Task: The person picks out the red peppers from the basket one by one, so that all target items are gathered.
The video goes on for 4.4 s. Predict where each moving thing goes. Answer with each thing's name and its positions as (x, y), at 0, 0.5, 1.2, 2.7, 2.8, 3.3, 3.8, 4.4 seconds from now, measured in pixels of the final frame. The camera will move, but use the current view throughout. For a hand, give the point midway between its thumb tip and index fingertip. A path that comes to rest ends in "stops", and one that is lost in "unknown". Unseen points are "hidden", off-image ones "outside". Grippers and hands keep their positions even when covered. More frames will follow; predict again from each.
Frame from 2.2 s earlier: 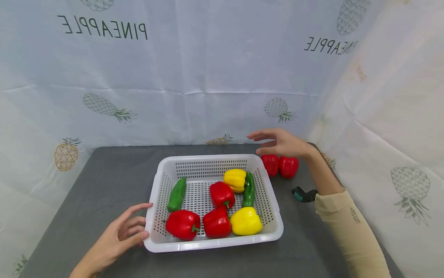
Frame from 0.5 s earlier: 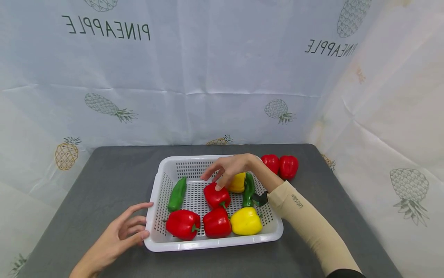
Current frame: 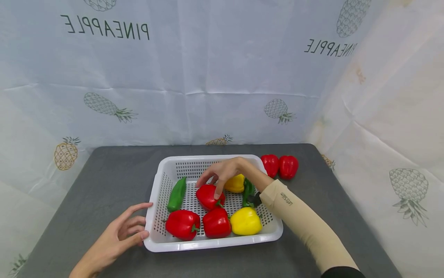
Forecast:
red bell pepper: (210, 197) (208, 197) (226, 167) (288, 150) (292, 151) (307, 156) (312, 167) (310, 175)
right hand: (204, 194) (203, 198) (225, 165) (291, 148) (295, 149) (312, 154) (315, 166) (313, 173)

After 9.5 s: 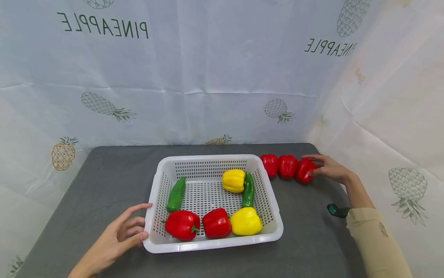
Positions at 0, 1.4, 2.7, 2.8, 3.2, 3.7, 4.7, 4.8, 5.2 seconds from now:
red bell pepper: (182, 225) (182, 225) (182, 225) (182, 225) (182, 225) (183, 226) (190, 211) (192, 206) (205, 191)
right hand: (308, 167) (275, 145) (181, 194) (179, 198) (177, 214) (178, 226) (185, 212) (189, 207) (205, 192)

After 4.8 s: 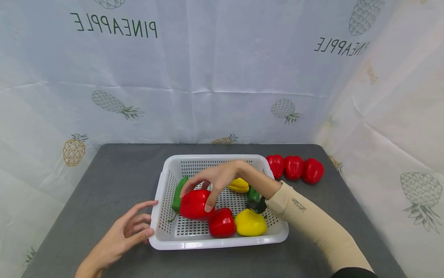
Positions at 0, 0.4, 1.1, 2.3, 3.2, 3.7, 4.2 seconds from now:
red bell pepper: (197, 205) (211, 191) (247, 170) (291, 173) (290, 191) stops
right hand: (194, 206) (210, 192) (249, 171) (295, 172) (292, 189) stops

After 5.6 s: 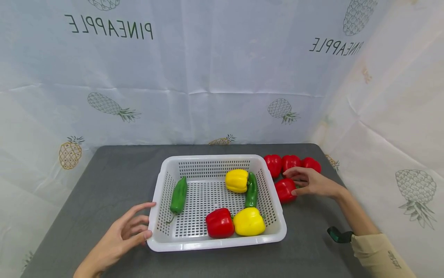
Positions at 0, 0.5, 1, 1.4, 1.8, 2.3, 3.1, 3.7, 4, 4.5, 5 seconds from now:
right hand: (291, 185) (289, 185) (286, 184) (285, 183) (284, 182) (285, 177) (271, 169) (246, 171) (232, 176) (214, 196) (210, 212)

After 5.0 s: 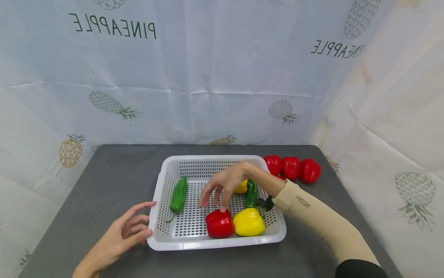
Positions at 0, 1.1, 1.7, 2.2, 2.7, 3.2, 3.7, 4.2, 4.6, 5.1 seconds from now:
red bell pepper: (219, 224) (219, 224) (220, 224) (218, 224) (218, 204) (232, 191) (253, 181) (279, 178) (296, 182) (305, 189)
right hand: (210, 211) (216, 223) (216, 224) (214, 223) (216, 203) (233, 189) (255, 179) (284, 174) (301, 181) (310, 187)

